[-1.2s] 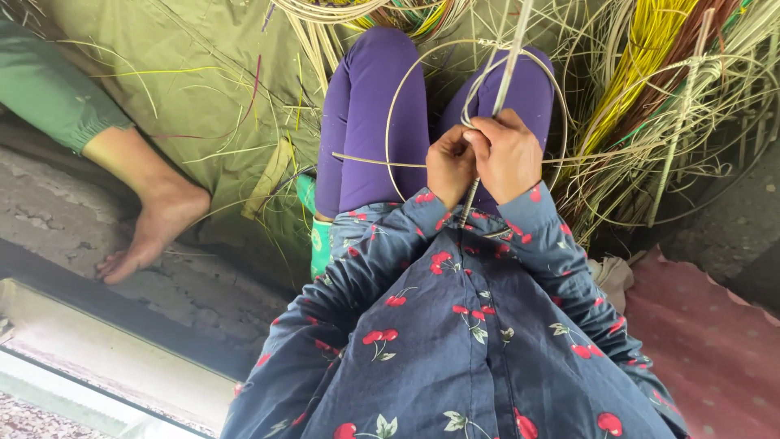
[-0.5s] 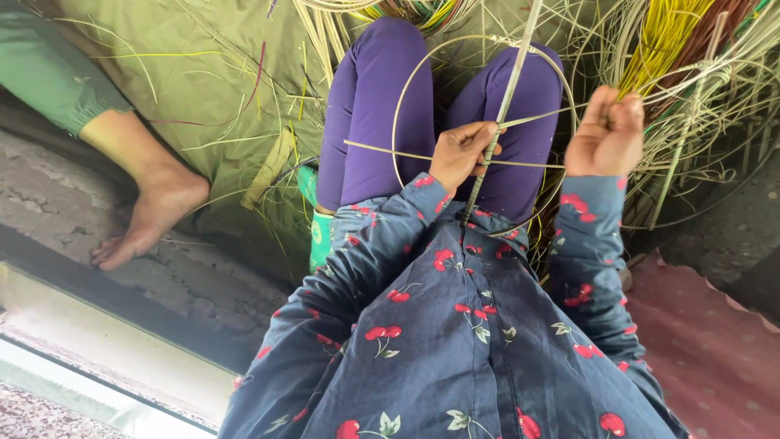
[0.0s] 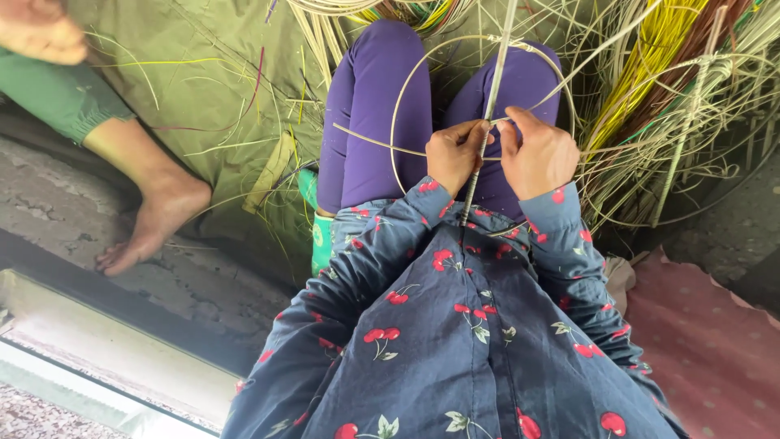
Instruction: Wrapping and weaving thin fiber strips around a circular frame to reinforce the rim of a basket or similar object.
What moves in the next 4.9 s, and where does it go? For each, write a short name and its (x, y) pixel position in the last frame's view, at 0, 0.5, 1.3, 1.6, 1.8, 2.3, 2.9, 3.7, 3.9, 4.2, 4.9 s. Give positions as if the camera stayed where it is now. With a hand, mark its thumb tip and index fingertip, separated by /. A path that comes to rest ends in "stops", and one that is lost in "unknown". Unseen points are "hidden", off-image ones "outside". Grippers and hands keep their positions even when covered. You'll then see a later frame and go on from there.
cane hoop frame with crossed ribs: (483, 144) (507, 151) (497, 147) (488, 148) (484, 145) (478, 141) (491, 144) (503, 150) (507, 149) (480, 146) (490, 146)
thin pale weaving strip: (568, 78) (596, 94) (508, 76) (523, 68) (544, 114) (618, 81) (624, 112) (563, 63) (560, 65) (619, 87) (592, 76)
left hand: (483, 130)/(484, 125) (503, 148)/(506, 141) (491, 141)/(496, 142) (480, 141)/(486, 130) (479, 136)/(489, 125) (478, 123)/(485, 125) (487, 127)/(493, 132) (502, 139)/(509, 132) (497, 146)/(503, 131) (480, 122)/(485, 123) (490, 132)/(492, 134)
right hand: (502, 128)/(506, 111) (510, 110)/(504, 107) (495, 124)/(508, 110) (490, 128)/(482, 129) (584, 108)/(566, 108) (713, 59)/(695, 65) (513, 120)/(506, 120) (545, 106)/(548, 88) (501, 135)/(501, 120) (685, 93)/(692, 76) (508, 109)/(503, 103)

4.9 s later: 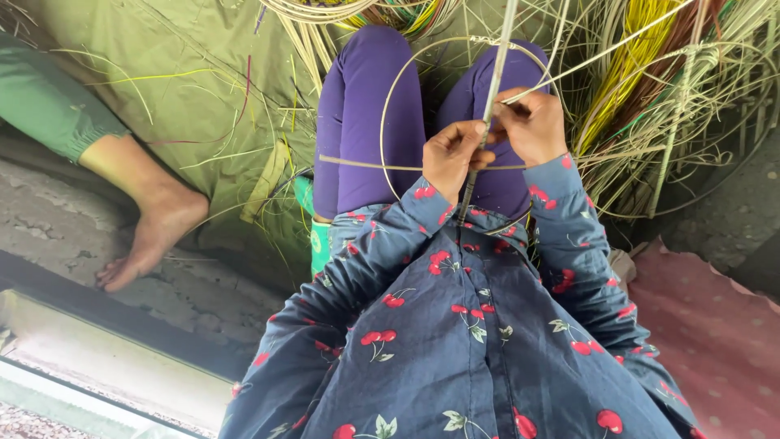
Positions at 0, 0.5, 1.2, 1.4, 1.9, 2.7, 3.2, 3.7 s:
cane hoop frame with crossed ribs: (481, 143) (494, 145) (493, 147) (502, 149) (487, 143) (474, 139) (488, 145) (487, 143)
thin pale weaving strip: (579, 67) (577, 61) (560, 54) (557, 61) (521, 59) (582, 67) (593, 69) (547, 49)
left hand: (481, 128)/(483, 131) (492, 129)/(498, 133) (493, 131)/(499, 138) (500, 137)/(507, 144) (485, 130)/(488, 124) (472, 116)/(477, 117) (489, 128)/(491, 131) (485, 122)/(489, 119)
right hand: (498, 105)/(492, 99) (494, 95)/(493, 84) (506, 109)/(517, 84) (493, 107)/(504, 87) (488, 109)/(492, 98) (528, 99)/(527, 80) (496, 97)/(496, 93) (506, 90)/(505, 81)

